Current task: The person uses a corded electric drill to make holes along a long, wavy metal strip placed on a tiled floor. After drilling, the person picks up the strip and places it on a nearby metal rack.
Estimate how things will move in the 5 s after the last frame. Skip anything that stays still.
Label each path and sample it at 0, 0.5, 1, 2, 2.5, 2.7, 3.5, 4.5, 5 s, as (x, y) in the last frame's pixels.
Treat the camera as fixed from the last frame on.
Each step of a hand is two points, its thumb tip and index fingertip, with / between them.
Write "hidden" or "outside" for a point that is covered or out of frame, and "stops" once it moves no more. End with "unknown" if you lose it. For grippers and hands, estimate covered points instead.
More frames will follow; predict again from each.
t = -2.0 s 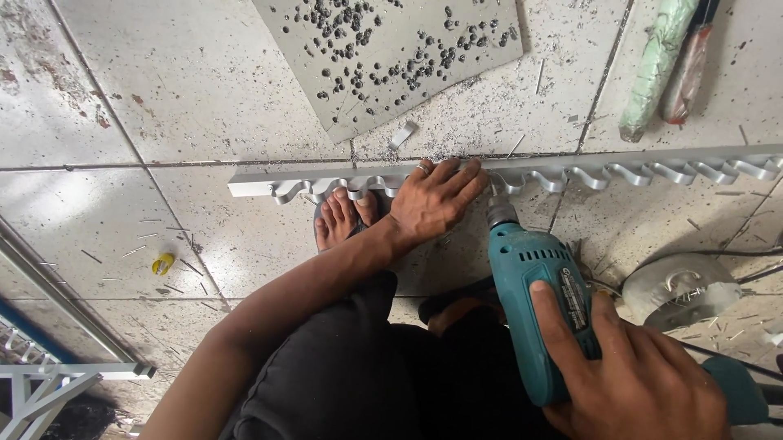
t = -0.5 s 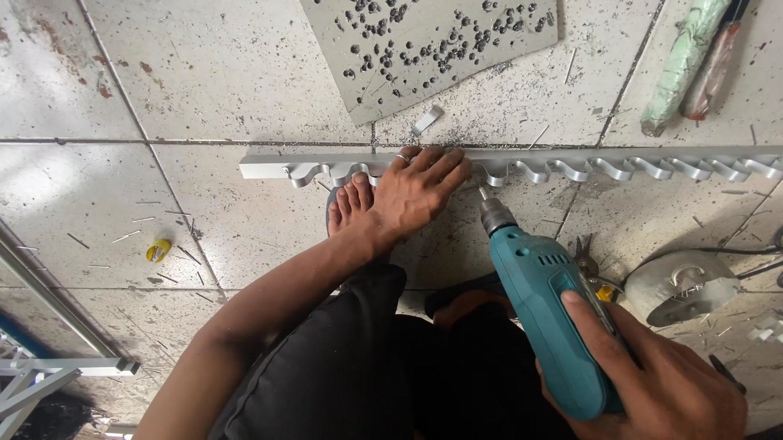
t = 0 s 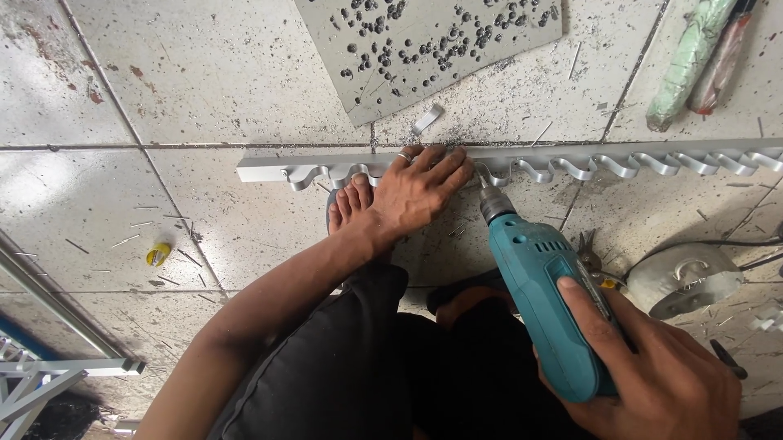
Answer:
teal corded electric drill: (548, 299) (545, 296) (544, 297) (537, 290) (545, 294) (568, 327) (594, 349) (568, 297) (547, 297)
aluminium bar with wavy strip attached: (514, 163) (517, 163) (513, 162) (513, 162) (509, 161) (527, 162) (573, 168) (554, 159) (559, 158)
left hand: (444, 178)/(467, 161) (443, 176)/(468, 160) (444, 175)/(467, 160) (444, 182)/(469, 161) (452, 176)/(468, 162) (442, 186)/(462, 154) (483, 174)/(490, 168) (460, 178)/(481, 159) (466, 183)/(481, 160)
right hand: (549, 339)/(567, 282) (545, 354)/(563, 282) (547, 352)/(564, 279) (559, 320)/(523, 267) (636, 344)/(552, 280) outside/(574, 314) (593, 423)/(623, 331) (562, 349)/(585, 283) (568, 320)/(531, 276)

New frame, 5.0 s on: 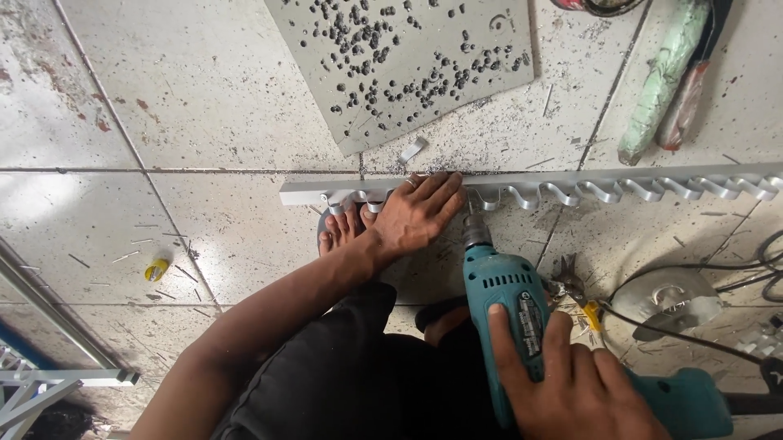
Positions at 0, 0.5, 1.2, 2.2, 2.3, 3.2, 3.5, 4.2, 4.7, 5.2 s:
teal corded electric drill: (511, 324) (524, 319) (520, 326) (524, 329) (537, 341) (495, 338) (490, 332) (490, 326) (468, 330) (453, 321)
aluminium bar with wavy strip attached: (535, 187) (535, 190) (533, 190) (537, 194) (539, 188) (516, 194) (512, 193) (514, 192) (513, 192) (530, 191)
left hand: (449, 209)/(462, 188) (447, 207)/(462, 189) (444, 204)/(462, 188) (445, 210)/(462, 191) (438, 216)/(459, 190) (408, 205)/(422, 189) stops
right hand: (531, 346)/(497, 303) (535, 383)/(521, 296) (536, 389)/(520, 304) (520, 401)/(533, 307) (516, 434)/(545, 321) (493, 422)/(506, 325) (488, 425)/(505, 319) (499, 401)/(495, 308) (515, 364)/(465, 311) (486, 364)/(445, 300)

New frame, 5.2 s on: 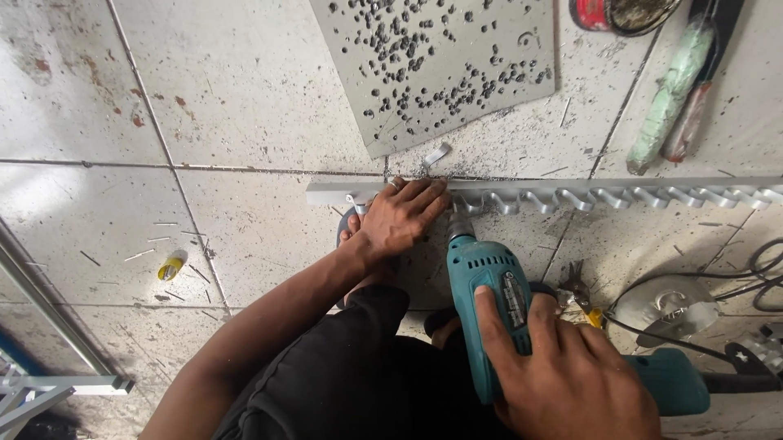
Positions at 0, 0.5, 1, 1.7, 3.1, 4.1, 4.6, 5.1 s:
teal corded electric drill: (492, 308) (521, 353) (535, 364) (463, 340) (417, 317) (443, 310) (449, 348) (409, 336)
aluminium bar with wavy strip attached: (548, 194) (547, 197) (538, 204) (503, 197) (492, 193) (512, 195) (501, 198) (458, 201)
left hand: (432, 210)/(447, 193) (422, 214)/(442, 194) (381, 222)/(381, 186) (392, 196)/(406, 194) (395, 204)/(405, 195) (395, 201)/(408, 192) (386, 213)/(399, 191) (349, 197)/(356, 192)
right hand: (525, 349)/(485, 288) (526, 437)/(524, 343) outside/(533, 354) (486, 421)/(472, 328) (434, 339)/(410, 301) (469, 361)/(431, 292) (464, 420)/(459, 322) (413, 384)/(414, 316)

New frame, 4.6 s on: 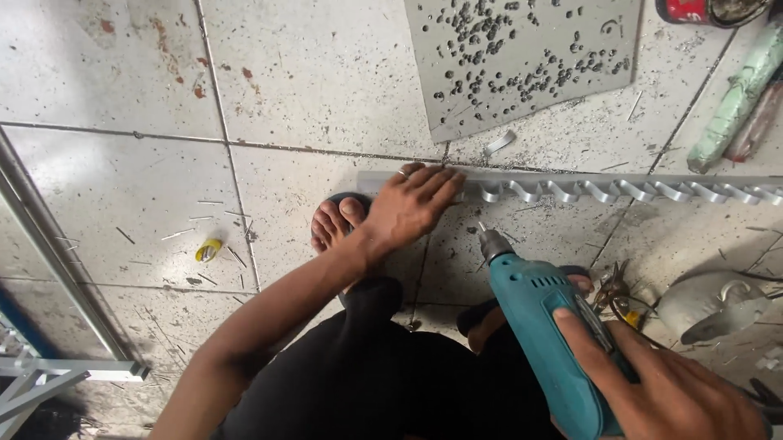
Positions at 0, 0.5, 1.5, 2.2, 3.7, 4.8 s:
teal corded electric drill: (548, 332) (508, 317) (491, 283) (450, 284) (768, 374) outside
aluminium bar with wavy strip attached: (575, 187) (545, 184) (551, 182) (542, 178) (714, 191) hidden
left hand: (446, 199)/(463, 176) (416, 178)/(424, 173) (416, 178)/(424, 175) (422, 185)/(430, 173) (449, 197)/(451, 152) unknown
right hand: (568, 407)/(559, 305) (506, 368)/(514, 296) (493, 346)/(490, 266) (472, 304)/(437, 268) outside outside

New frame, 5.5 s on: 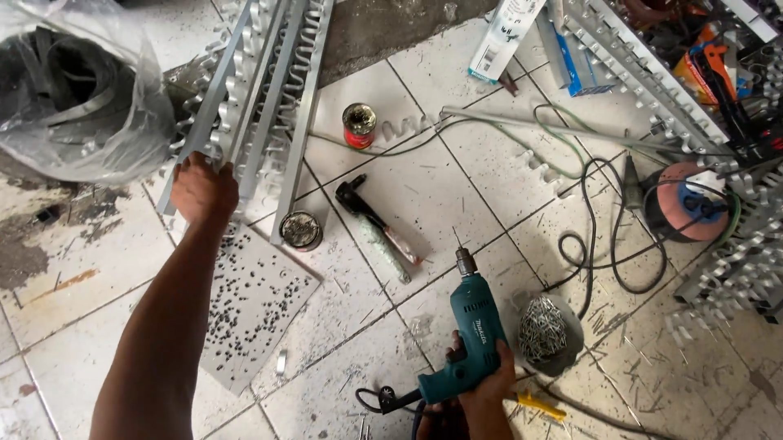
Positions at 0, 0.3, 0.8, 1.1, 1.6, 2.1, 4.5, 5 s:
teal corded electric drill: (475, 332) (480, 296) (476, 288) (499, 253) stops
aluminium bar with wavy strip attached: (232, 67) (234, 72) (236, 118) hidden hidden hidden hidden hidden
left hand: (227, 165)/(202, 163) (227, 170)/(207, 171) (232, 143)/(203, 118) unknown
right hand: (501, 341)/(467, 325) (504, 306)/(475, 291) (508, 288)/(476, 281) (477, 325)/(470, 328) (432, 353)/(468, 326) (438, 321)/(472, 297) (776, 295)/outside (780, 310)/outside

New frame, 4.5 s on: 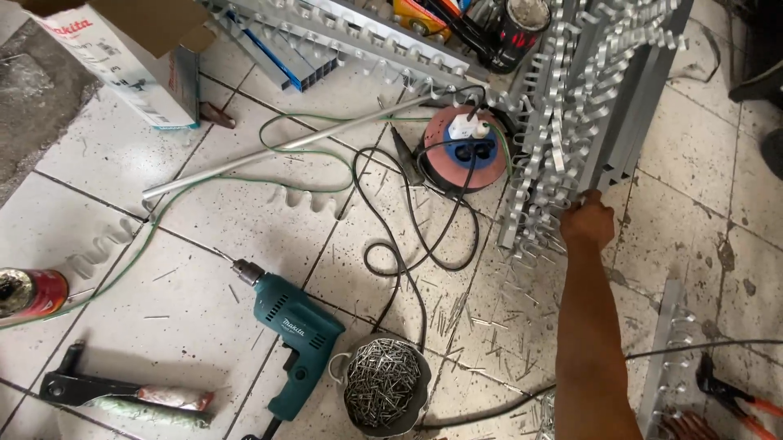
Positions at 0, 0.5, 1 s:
plain aluminium bar: (615, 116) (617, 121) (612, 236)
right hand: (578, 202)/(588, 199) (589, 212)/(596, 214) (574, 373)/(563, 371)

